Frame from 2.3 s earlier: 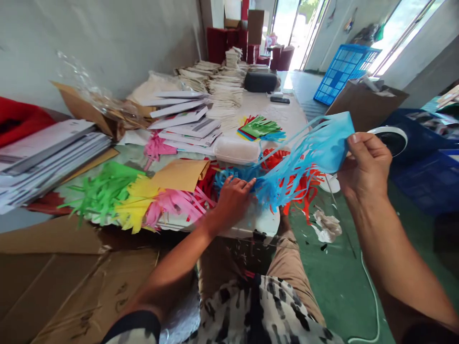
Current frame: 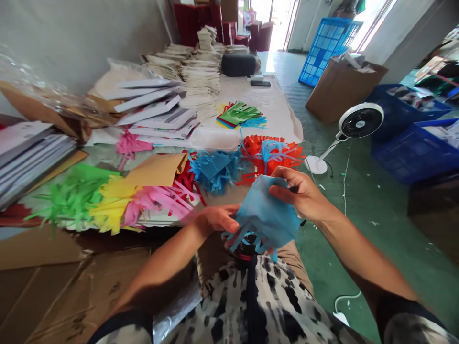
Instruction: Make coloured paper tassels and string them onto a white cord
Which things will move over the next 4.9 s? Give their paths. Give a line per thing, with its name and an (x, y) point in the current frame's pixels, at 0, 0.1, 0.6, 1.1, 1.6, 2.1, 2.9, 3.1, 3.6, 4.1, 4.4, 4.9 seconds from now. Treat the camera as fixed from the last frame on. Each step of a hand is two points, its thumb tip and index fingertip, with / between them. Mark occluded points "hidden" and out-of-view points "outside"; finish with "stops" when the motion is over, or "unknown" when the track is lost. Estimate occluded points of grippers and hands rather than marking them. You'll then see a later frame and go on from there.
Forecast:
light blue fringed tissue sheet (tassel): (265, 215) (265, 219) (241, 180) (243, 211) (239, 212) (241, 212) (237, 212) (238, 213) (238, 213) (238, 212) stops
left hand: (238, 231)/(242, 238) (239, 233)/(239, 239) (203, 179)/(213, 174) (238, 240)/(243, 213) (232, 226)/(238, 223) (230, 215)/(228, 220) (224, 213)/(222, 218) (226, 212)/(222, 218) (227, 214)/(222, 218) (225, 213)/(222, 216) (227, 217)/(240, 214) (232, 228)/(240, 222)
right hand: (269, 191)/(272, 190) (270, 188)/(276, 189) (269, 183)/(262, 179) (258, 215)/(251, 216) (256, 221)/(252, 218) (253, 214)/(260, 219) (250, 206)/(254, 208) (251, 208)/(254, 209) (251, 206)/(255, 211) (252, 205)/(255, 209) (251, 206)/(255, 209) (251, 220)/(239, 206)

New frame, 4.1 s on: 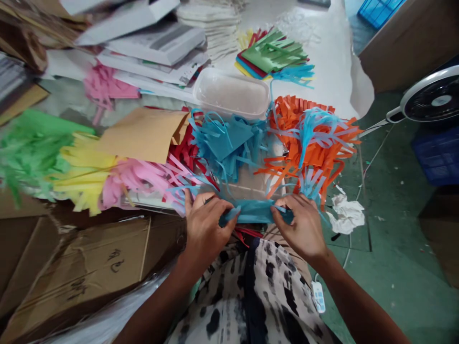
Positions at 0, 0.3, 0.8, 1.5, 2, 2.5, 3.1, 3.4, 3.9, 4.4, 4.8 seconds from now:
light blue fringed tissue sheet (tassel): (254, 211) (256, 211) (253, 212) (250, 210) (251, 211) (253, 216) (252, 215) (252, 215) (241, 216) (258, 216) (253, 219)
left hand: (237, 210)/(232, 213) (239, 218)/(258, 219) (244, 234)/(256, 228) (256, 251)/(262, 234) (251, 242)/(263, 232) (245, 227)/(246, 224) (236, 208)/(226, 214) (236, 208)/(231, 207) (199, 223)/(210, 226) (256, 234)/(263, 221) (249, 234)/(255, 229)
right hand: (274, 206)/(277, 211) (272, 206)/(276, 210) (272, 231)/(260, 212) (257, 236)/(252, 214) (266, 233)/(259, 216) (271, 229)/(266, 226) (269, 215)/(275, 220) (271, 219)/(265, 211) (287, 233)/(272, 225) (290, 219)/(292, 193) (260, 235)/(255, 225)

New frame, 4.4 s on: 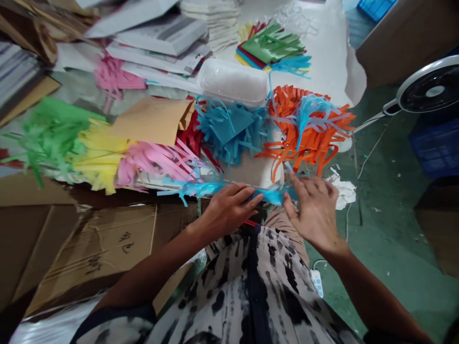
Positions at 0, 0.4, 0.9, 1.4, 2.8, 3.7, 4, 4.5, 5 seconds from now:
light blue fringed tissue sheet (tassel): (258, 194) (254, 197) (251, 199) (251, 198) (255, 198) (251, 197) (256, 198) (246, 203) (252, 203)
left hand: (257, 210)/(263, 197) (250, 209)/(256, 205) (238, 197)/(235, 199) (237, 192)/(235, 190) (247, 203)/(252, 198) (234, 192)/(238, 187) (236, 206)/(251, 202) (242, 213)/(246, 210) (251, 204)/(256, 201)
right hand: (287, 195)/(290, 171) (260, 210)/(256, 201) (268, 204)/(269, 206) (268, 200)/(270, 199) (263, 200)/(260, 201) (271, 198)/(270, 198) (274, 201)/(266, 197) (252, 207)/(248, 205) (263, 199)/(261, 200)

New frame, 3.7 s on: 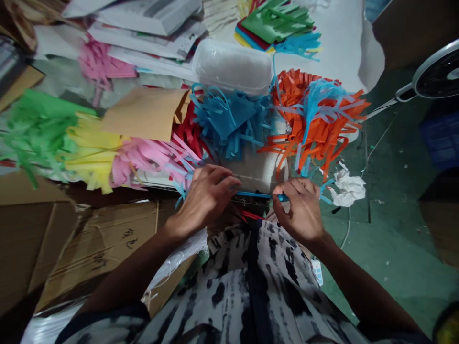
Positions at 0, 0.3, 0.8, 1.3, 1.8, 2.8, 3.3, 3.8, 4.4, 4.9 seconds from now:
light blue fringed tissue sheet (tassel): (254, 195) (259, 196) (249, 201) (255, 204) (248, 211) (228, 218) (221, 198) (218, 197) (222, 226) (227, 239)
left hand: (235, 190)/(240, 184) (238, 204)/(254, 200) (244, 211)/(248, 208) (254, 206)/(259, 200) (259, 203)/(251, 199) (250, 188)/(241, 190) (230, 170)/(222, 173) (220, 173)/(221, 173) (231, 197)/(230, 193) (235, 202)/(233, 210)
right hand: (275, 195)/(274, 195) (278, 198)/(269, 194) (254, 205)/(251, 203) (267, 199)/(265, 201) (260, 184)/(262, 192) (238, 169)/(238, 168) (235, 83)/(232, 90) (239, 79)/(242, 81) (234, 82)/(243, 79) (236, 59)/(235, 64)

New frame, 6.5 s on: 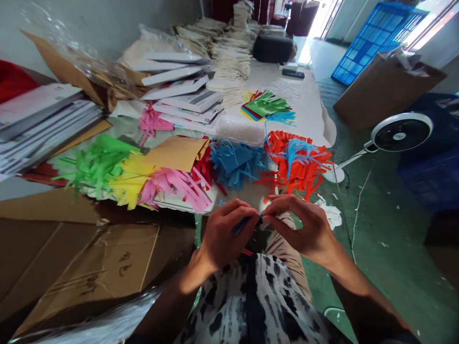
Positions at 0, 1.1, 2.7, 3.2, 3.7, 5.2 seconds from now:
light blue fringed tissue sheet (tassel): (242, 226) (246, 217) (302, 156) stops
red fringed tissue sheet: hidden hidden hidden hidden (194, 161) (201, 170)
tan kraft paper envelope: (176, 153) (176, 153) (176, 153) (169, 147) hidden (169, 147)
left hand: (258, 217)/(262, 218) (261, 215)/(260, 214) (230, 217)/(232, 222) (180, 161)/(182, 157) unknown
right hand: (267, 217)/(268, 216) (268, 214)/(269, 210) (285, 186)/(269, 177) (183, 293)/(158, 309) (203, 168)/(197, 162) (210, 168)/(213, 168)

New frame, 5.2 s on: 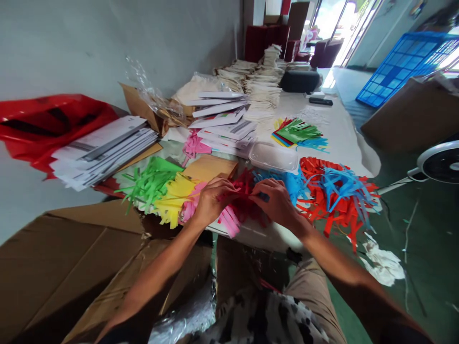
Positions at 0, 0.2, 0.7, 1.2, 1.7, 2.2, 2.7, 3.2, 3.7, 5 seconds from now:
red fringed tissue sheet: (242, 196) (245, 194) (247, 198) (245, 203) (240, 206) (239, 203) (244, 201) (240, 200) (252, 198) hidden
left hand: (241, 194)/(238, 196) (237, 195)/(237, 196) (239, 202)/(242, 200) (240, 206)/(243, 204) (238, 212)/(241, 205) (229, 205)/(232, 200) (230, 202)/(228, 204) (237, 202)/(236, 201) (236, 191)/(235, 195) (266, 224)/(275, 210)
right hand: (250, 193)/(252, 193) (275, 172)/(273, 168) (382, 263)/(376, 257) (341, 232)/(339, 228) (250, 209)/(249, 210) (245, 202)/(254, 204) (252, 189)/(254, 190) (244, 186)/(245, 187) (270, 181)/(269, 184) unknown

